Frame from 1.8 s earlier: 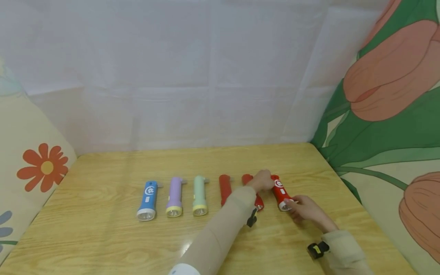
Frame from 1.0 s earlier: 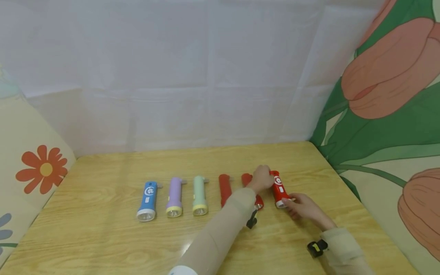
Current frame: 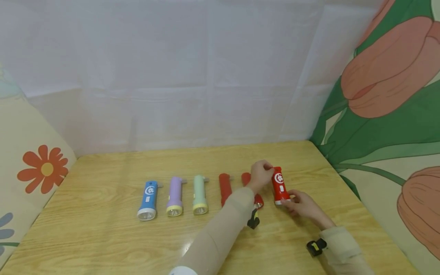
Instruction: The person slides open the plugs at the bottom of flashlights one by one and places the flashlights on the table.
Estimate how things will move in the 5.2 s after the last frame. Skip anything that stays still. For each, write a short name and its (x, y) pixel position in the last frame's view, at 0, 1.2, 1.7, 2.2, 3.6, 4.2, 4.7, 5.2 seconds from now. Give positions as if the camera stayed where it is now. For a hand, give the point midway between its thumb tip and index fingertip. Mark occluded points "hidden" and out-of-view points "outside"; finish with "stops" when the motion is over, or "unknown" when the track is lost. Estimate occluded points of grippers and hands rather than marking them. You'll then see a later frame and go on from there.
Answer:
right hand: (286, 200) (290, 192) (286, 190) (286, 190) stops

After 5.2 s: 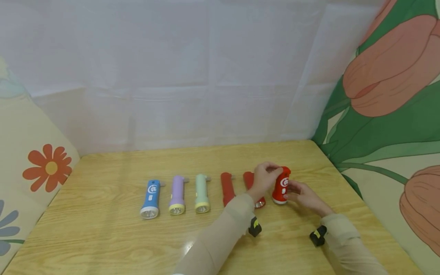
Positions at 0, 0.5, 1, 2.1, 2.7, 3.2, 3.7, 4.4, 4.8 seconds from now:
left hand: (285, 170) (287, 172) (290, 178) stops

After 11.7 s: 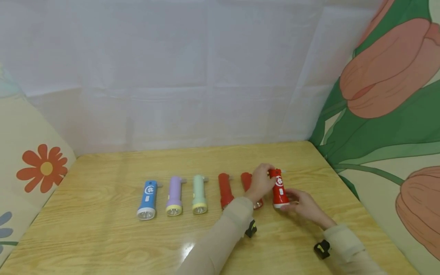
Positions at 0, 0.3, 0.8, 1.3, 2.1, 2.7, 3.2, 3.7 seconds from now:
left hand: (278, 175) (276, 175) (275, 176) (275, 179) (275, 182) (274, 178) (271, 174) (256, 173)
right hand: (284, 201) (283, 200) (283, 200) (282, 199) (283, 199) (283, 197) (288, 186) (280, 175)

